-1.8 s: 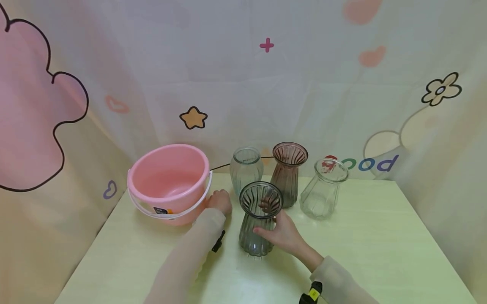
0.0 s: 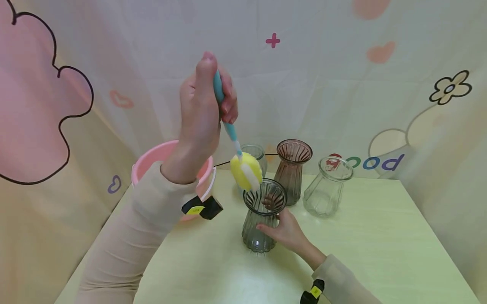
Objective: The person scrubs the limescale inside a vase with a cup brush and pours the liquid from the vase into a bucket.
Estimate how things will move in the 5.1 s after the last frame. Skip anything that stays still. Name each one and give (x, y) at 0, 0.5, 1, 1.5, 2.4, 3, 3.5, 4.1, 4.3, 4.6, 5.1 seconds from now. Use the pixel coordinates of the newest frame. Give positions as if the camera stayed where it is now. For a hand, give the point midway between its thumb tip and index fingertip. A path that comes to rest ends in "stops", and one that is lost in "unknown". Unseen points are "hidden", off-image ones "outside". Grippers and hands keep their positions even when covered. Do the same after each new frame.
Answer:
cup brush with teal handle and yellow sponge: (236, 142) (253, 166) (256, 178) (261, 209) (259, 178) (260, 199) (259, 208) (260, 207) (259, 198) (257, 185) (258, 199)
left hand: (224, 84) (249, 110) (256, 125) (269, 165) (265, 132) (265, 153) (268, 170) (268, 166) (265, 153) (259, 139) (261, 153)

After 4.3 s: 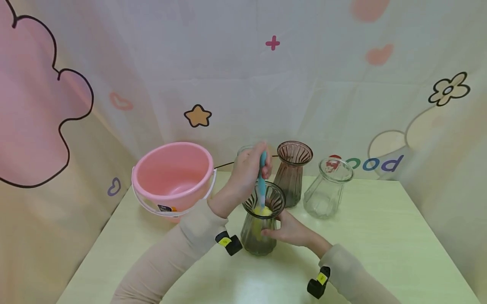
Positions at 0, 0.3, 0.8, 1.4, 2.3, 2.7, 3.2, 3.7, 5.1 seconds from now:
cup brush with teal handle and yellow sponge: (262, 200) (259, 187) (261, 201) (261, 211) (259, 188) (258, 192) (262, 211) stops
left hand: (266, 155) (261, 141) (262, 154) (266, 171) (259, 144) (257, 149) (266, 170) (266, 170) (264, 166)

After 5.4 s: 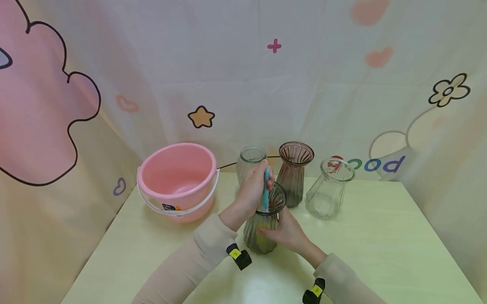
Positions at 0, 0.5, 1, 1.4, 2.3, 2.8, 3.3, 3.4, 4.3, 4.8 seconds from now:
cup brush with teal handle and yellow sponge: (265, 209) (265, 204) (263, 186) (264, 206) (265, 209) (262, 186) (264, 200) (265, 205) (264, 210) (262, 188)
left hand: (268, 169) (269, 160) (265, 142) (268, 162) (271, 169) (264, 144) (267, 156) (268, 162) (268, 168) (264, 143)

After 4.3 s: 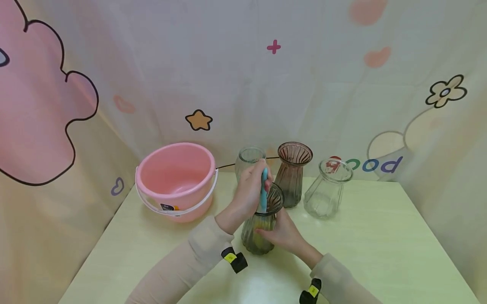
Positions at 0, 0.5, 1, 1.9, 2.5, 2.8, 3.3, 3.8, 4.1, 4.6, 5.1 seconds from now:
cup brush with teal handle and yellow sponge: (263, 210) (261, 188) (265, 204) (265, 211) (260, 186) (260, 187) (262, 205) (263, 210) (262, 210) (259, 186) (260, 193)
left hand: (267, 168) (263, 143) (269, 158) (272, 173) (262, 142) (262, 142) (265, 160) (267, 169) (266, 167) (261, 140) (260, 150)

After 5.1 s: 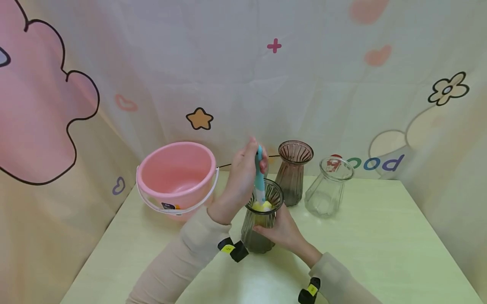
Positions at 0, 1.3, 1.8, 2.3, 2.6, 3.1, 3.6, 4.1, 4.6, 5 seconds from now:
cup brush with teal handle and yellow sponge: (260, 193) (263, 205) (259, 185) (262, 200) (263, 209) (262, 209) (259, 186) (260, 187) (265, 208) (264, 209)
left hand: (261, 149) (267, 160) (261, 139) (266, 155) (269, 167) (266, 167) (262, 141) (264, 143) (270, 166) (268, 166)

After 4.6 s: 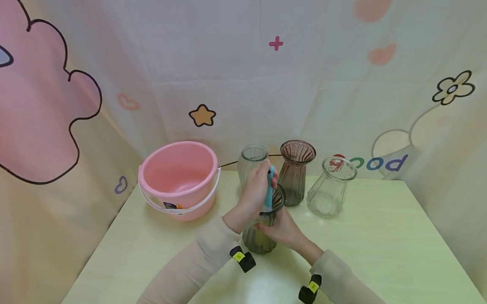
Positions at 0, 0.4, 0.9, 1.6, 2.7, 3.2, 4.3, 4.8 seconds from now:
cup brush with teal handle and yellow sponge: (266, 209) (266, 209) (263, 189) (265, 198) (263, 180) (257, 153) (216, 192) (219, 220)
left hand: (272, 166) (270, 165) (264, 144) (265, 153) (268, 133) (251, 89) (237, 138) (239, 168)

